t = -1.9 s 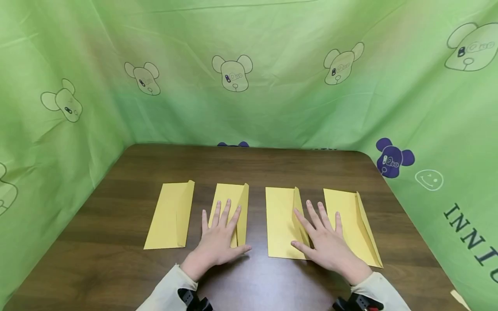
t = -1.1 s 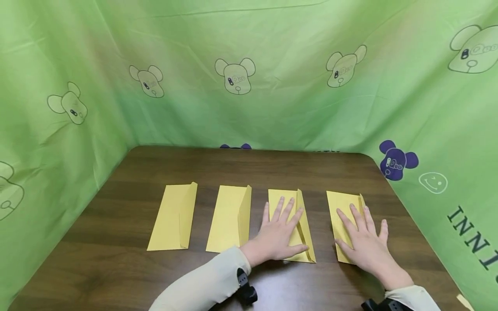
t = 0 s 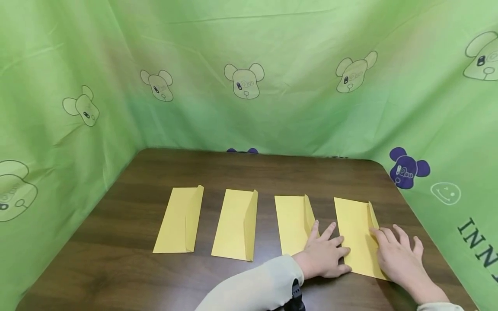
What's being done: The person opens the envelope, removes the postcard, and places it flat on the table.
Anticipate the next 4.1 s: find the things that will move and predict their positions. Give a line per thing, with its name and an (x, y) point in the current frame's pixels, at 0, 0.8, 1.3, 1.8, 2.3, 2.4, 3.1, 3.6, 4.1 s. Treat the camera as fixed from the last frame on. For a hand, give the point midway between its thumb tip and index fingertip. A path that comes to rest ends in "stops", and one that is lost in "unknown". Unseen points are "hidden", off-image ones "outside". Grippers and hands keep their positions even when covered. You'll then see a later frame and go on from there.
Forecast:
right hand: (389, 239) (403, 240) (404, 245) (401, 244) (400, 248) (399, 248) (397, 249) stops

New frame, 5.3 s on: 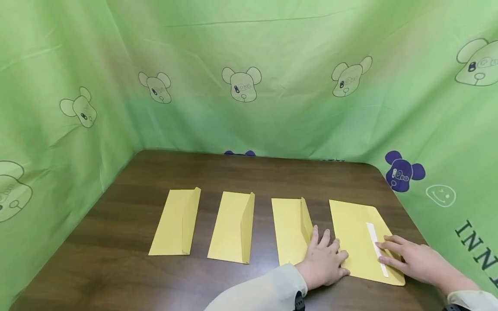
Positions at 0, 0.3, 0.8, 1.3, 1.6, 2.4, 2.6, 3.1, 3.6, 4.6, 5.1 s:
white "TIME WILL TELL" postcard: (377, 248) (377, 248) (377, 249) (376, 248) (376, 249) (378, 247) (378, 247) (378, 248) (378, 248) (387, 249) (394, 242)
right hand: (392, 254) (389, 252) (389, 241) (387, 238) (386, 239) (390, 236) unknown

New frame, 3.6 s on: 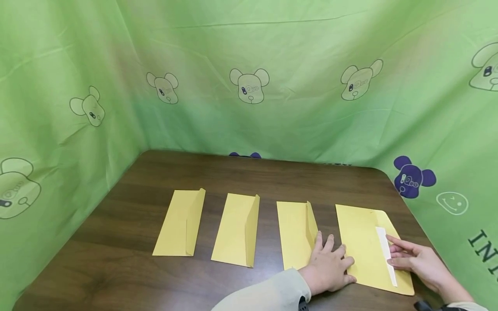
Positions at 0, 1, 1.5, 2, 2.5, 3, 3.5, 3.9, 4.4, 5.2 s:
white "TIME WILL TELL" postcard: (387, 255) (396, 256) (402, 250) (409, 242) (385, 219) (373, 204) (364, 189) (357, 182) (352, 184) (352, 187)
right hand: (400, 249) (422, 255) unknown

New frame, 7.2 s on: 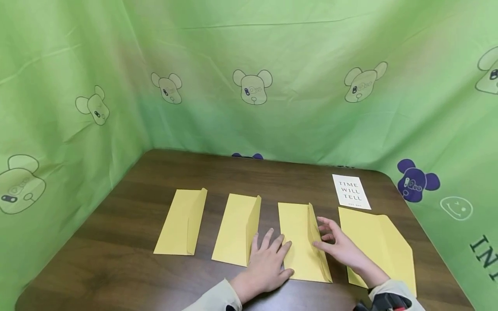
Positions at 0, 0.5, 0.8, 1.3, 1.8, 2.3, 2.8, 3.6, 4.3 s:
right hand: (328, 231) (327, 238) (332, 237) (341, 239) (341, 245) (337, 249) stops

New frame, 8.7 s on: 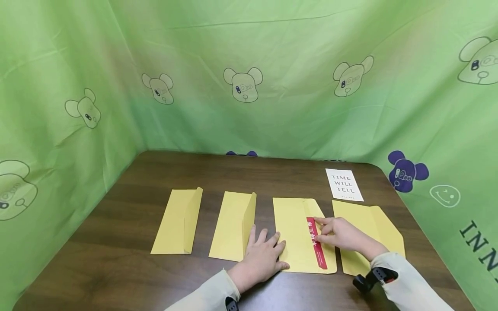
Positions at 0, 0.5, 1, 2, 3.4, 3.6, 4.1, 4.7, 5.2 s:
red postcard with white lettering: (316, 242) (316, 241) (316, 241) (316, 242) (319, 241) (319, 241) (323, 240) (330, 236) (335, 226)
right hand: (332, 243) (329, 237) (325, 220) (331, 232) (335, 234) (337, 233) (344, 232) (357, 227) (363, 218)

